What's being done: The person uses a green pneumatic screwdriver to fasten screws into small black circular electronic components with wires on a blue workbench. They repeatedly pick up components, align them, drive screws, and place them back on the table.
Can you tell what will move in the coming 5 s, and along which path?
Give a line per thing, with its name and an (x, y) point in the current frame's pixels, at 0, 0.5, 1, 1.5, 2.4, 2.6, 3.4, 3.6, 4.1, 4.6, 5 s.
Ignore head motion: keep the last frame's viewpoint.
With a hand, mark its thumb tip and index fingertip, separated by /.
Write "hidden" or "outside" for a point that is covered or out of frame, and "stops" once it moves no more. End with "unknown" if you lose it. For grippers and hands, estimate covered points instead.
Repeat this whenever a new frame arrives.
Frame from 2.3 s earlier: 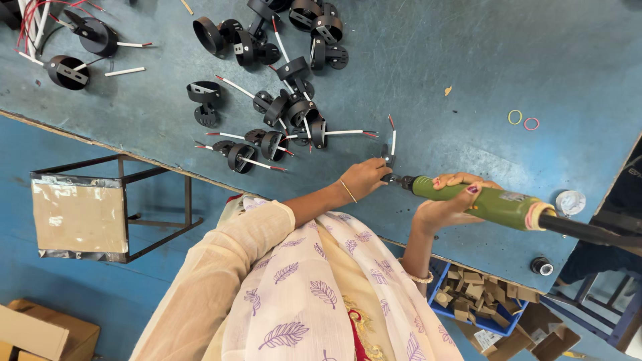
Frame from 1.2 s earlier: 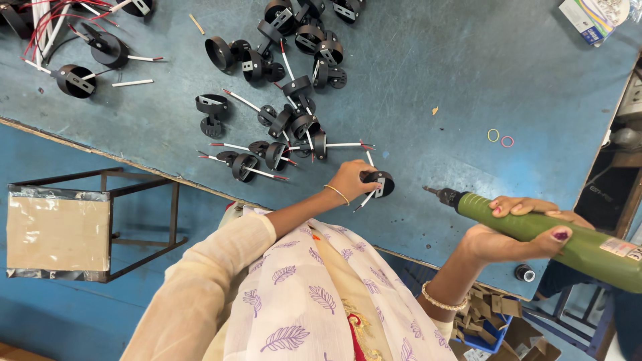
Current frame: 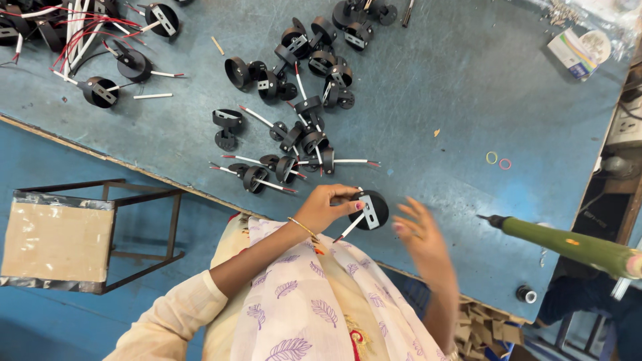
green pneumatic screwdriver: (564, 244) (564, 244) (564, 244) (564, 244) (564, 244) (564, 244) (641, 240) (596, 219) (493, 226) (490, 226) (483, 227)
black circular component with wires: (368, 210) (330, 238) (314, 244) (310, 239) (338, 216) (355, 200) (377, 205) (380, 211) stops
left hand: (361, 206)/(363, 194) (326, 243)/(325, 229) (307, 244)/(310, 232) (304, 238)/(306, 227) (338, 220)/(337, 205) (353, 209)/(358, 197) (375, 219)/(385, 209) stops
right hand: (402, 228)/(409, 204) (327, 245)/(331, 230) (311, 250)/(327, 236) (306, 245)/(322, 230) (395, 244)/(395, 228) (552, 299)/(545, 325) (617, 236)/(626, 237) (537, 213)/(544, 213) (443, 218)/(450, 216) stops

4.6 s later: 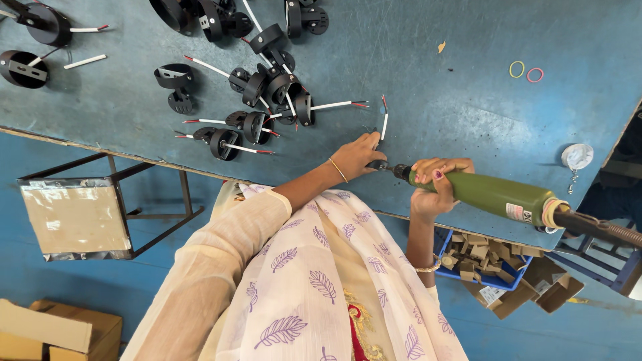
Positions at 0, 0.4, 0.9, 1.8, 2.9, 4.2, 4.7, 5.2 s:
green pneumatic screwdriver: (485, 193) (473, 196) (466, 216) (440, 239) (524, 261) (560, 215) (640, 249) (640, 249)
black circular component with wires: (376, 160) (376, 160) (375, 161) (375, 157) (110, 44) outside stops
black circular component with wires: (253, 87) (253, 87) (253, 87) (253, 87) (253, 87) (253, 87) (249, 82) (255, 107)
left hand: (374, 173)/(383, 161) (374, 171)/(383, 160) (373, 173)/(383, 159) (374, 169)/(384, 157) (131, 54)/(100, 32) (198, 87)/(165, 57) (262, 89)/(247, 74) (241, 112)/(248, 101)
right hand: (439, 171)/(446, 169) (433, 171)/(441, 170) (436, 173)/(444, 171) (437, 165)/(442, 165) (552, 190)/(552, 194) (548, 208)/(564, 198) (383, 161)/(388, 135) (300, 103)/(289, 98)

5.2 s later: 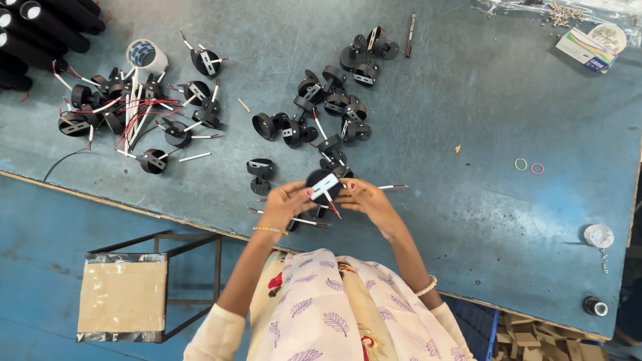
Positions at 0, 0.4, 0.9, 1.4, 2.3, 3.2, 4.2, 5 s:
green pneumatic screwdriver: (610, 272) (610, 272) (610, 272) (610, 272) outside (486, 198) (478, 199) (508, 210)
black circular component with wires: (324, 187) (333, 196) (339, 198) (393, 210) (398, 218) stops
left hand: (308, 192)/(313, 185) (326, 209)/(324, 192) (335, 211)/(332, 195) (389, 224)/(398, 200) (396, 233)/(398, 218) stops
right hand: (353, 186)/(343, 184) (341, 193)/(340, 193) (348, 198)/(350, 195) (393, 216)/(397, 207) outside (454, 201)/(454, 201) (445, 202)/(448, 203) (470, 204)/(474, 205)

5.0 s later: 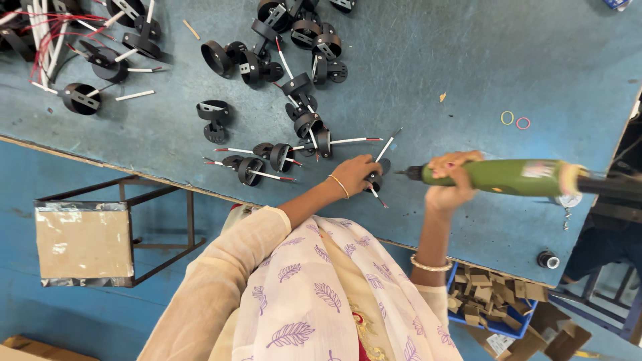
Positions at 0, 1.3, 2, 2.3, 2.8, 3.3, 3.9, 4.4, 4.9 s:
green pneumatic screwdriver: (497, 176) (527, 183) (482, 195) (470, 197) (458, 208) (459, 205) (563, 236) (550, 211) (540, 193)
black circular component with wires: (374, 176) (382, 160) (375, 176) (374, 176) (375, 177) (374, 176) (307, 129) (156, 37) (149, 38)
left hand: (370, 188)/(377, 174) (391, 181)/(400, 171) (373, 189)/(380, 176) (372, 189)/(379, 176) (372, 188)/(380, 176) (372, 188)/(379, 175) (313, 138)/(308, 116) (163, 44)/(158, 23) (281, 167)/(276, 145)
right hand: (453, 164)/(457, 165) (478, 168)/(484, 170) (436, 180)/(442, 180) (428, 183)/(433, 183) (420, 191)/(428, 189) (424, 190)/(430, 188) (553, 217)/(556, 220) (537, 195)/(536, 205) (521, 171)/(524, 178)

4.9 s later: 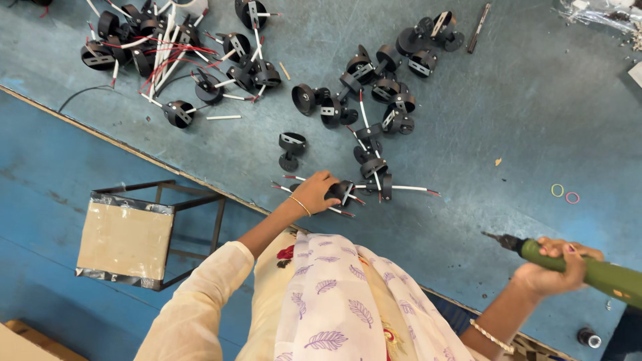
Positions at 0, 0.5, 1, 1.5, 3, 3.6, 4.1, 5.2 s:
green pneumatic screwdriver: (592, 273) (591, 263) (599, 315) stops
black circular component with wires: (341, 193) (337, 184) (373, 179) (380, 191) (359, 218) (348, 252) (351, 257) (348, 266)
left hand: (337, 200)/(337, 180) (333, 198)/(347, 168) (366, 205)/(363, 158) (378, 212)/(370, 173) (343, 221)/(353, 198) (344, 256)/(353, 234) (349, 262)/(356, 239) (348, 272)/(356, 250)
right hand: (570, 250)/(572, 257) (552, 235)/(559, 240) (489, 269)/(482, 261) (381, 210)/(380, 196) (368, 234)/(367, 222) (362, 261)/(356, 249) (362, 266)/(356, 254) (357, 280)/(352, 261)

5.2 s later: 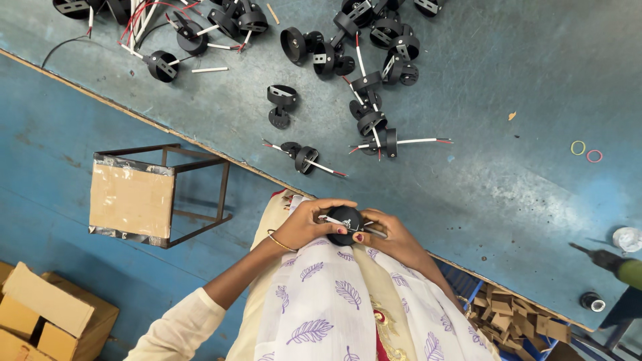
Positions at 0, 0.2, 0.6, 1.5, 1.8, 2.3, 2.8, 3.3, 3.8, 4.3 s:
black circular component with wires: (344, 225) (345, 228) (346, 229) (347, 229) (349, 229) (351, 233) (353, 231) (348, 229) (363, 214) (435, 175)
left hand: (346, 231)/(354, 208) (347, 232)/(354, 210) (348, 231)/(352, 209) (344, 232)/(348, 206) (344, 235)/(350, 207) (339, 237)/(353, 209) (341, 233)/(353, 210) (339, 223)/(350, 206) (355, 221)/(362, 192) (412, 183)/(427, 159)
right hand: (355, 239)/(351, 220) (356, 242)/(350, 224) (354, 238)/(350, 227) (351, 227)/(359, 233) (353, 232)/(355, 214) (352, 233)/(359, 222) (353, 229)/(361, 226) (354, 231)/(353, 223) (369, 221)/(369, 204) (440, 186)/(443, 167)

